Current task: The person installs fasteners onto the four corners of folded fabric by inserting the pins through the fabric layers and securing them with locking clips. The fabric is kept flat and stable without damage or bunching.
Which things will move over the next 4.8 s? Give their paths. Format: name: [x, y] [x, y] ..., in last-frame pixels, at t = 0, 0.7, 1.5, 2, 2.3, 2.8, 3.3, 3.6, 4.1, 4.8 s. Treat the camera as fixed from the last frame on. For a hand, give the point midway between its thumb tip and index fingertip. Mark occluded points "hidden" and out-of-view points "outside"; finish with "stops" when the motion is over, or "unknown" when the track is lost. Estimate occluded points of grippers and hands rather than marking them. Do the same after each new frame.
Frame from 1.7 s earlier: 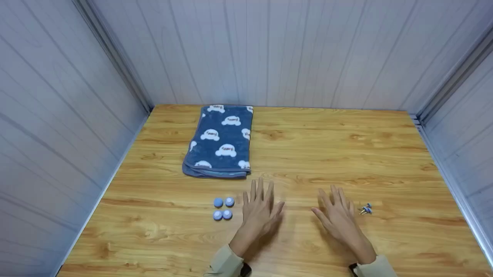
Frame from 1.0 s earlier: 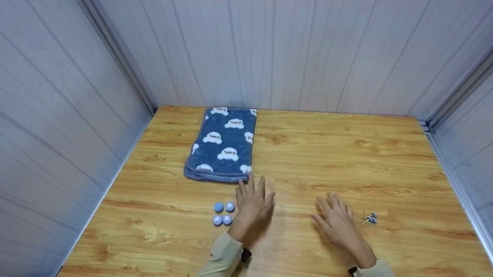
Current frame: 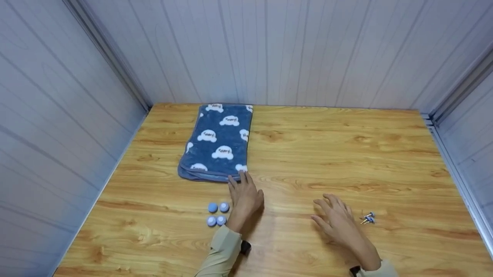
folded blue fabric with white bears: [218, 143] [216, 143] [212, 140] [214, 143] [215, 142] [213, 141] [225, 148] [228, 152] [228, 156] [234, 157]
left hand: [250, 179] [252, 183] [243, 181] [217, 172] [218, 174] [218, 176] [235, 188] [242, 197] [244, 199] [220, 177]
right hand: [310, 208] [286, 202] [240, 174] [234, 178] [230, 179] [231, 179] [248, 185] [258, 186] [261, 184] [218, 192]

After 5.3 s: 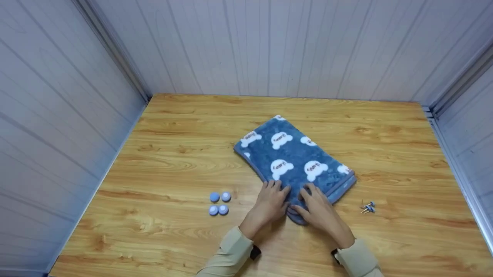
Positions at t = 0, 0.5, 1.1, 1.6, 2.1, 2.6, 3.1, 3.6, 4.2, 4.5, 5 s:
folded blue fabric with white bears: hidden [295, 170] [293, 176] [296, 176] [294, 177] [294, 183] [296, 194] [296, 197] stops

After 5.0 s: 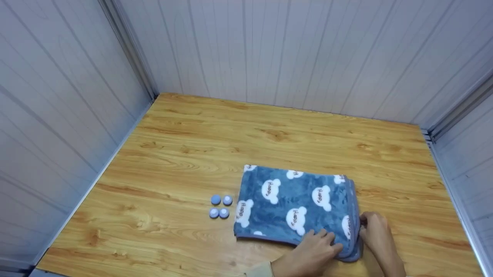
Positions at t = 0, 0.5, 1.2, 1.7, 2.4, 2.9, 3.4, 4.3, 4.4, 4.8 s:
metal pin with blue head: hidden hidden [364, 229] [366, 229] [356, 227] [345, 224] [339, 221] [331, 218] [330, 217] [327, 216]
left hand: [333, 252] [340, 251] [335, 251] [338, 239] [329, 226] [328, 219] [328, 218] [333, 224] [333, 226] [334, 232]
right hand: [360, 224] [361, 225] [361, 227] [364, 228] [355, 226] [345, 223] [336, 221] [335, 212] [333, 212] [333, 218]

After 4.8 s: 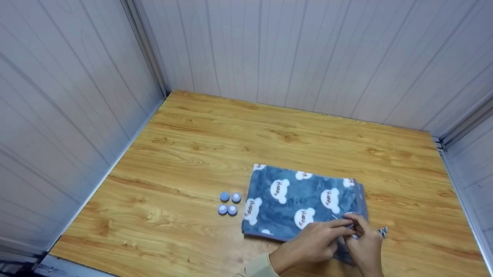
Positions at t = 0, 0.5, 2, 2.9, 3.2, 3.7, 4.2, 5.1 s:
round pale blue locking clip: [233, 210] [233, 210] [233, 210] hidden hidden hidden [250, 206] [269, 204]
left hand: [343, 234] [335, 237] [260, 207] [236, 212] [234, 212] [238, 209] [250, 202] [270, 203]

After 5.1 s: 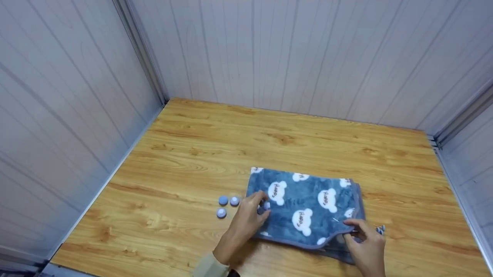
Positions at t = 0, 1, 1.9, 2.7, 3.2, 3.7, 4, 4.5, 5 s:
round pale blue locking clip: [266, 205] [291, 210] [305, 212] [322, 216] [324, 217] [324, 217] [326, 218] [329, 221] hidden
left hand: [267, 204] [295, 209] [307, 213] [324, 217] [326, 218] [326, 219] [327, 219] [330, 221] [336, 230]

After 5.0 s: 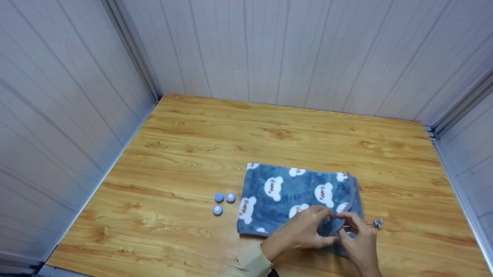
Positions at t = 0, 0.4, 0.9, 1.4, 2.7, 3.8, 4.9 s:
metal pin with blue head: hidden hidden hidden hidden [374, 225] [374, 225] [374, 240]
left hand: [333, 225] [326, 213] [303, 188] [283, 176] [328, 227] [338, 253] [341, 245]
right hand: [336, 219] [335, 210] [327, 212] [326, 217] [371, 226] [368, 225] [369, 240]

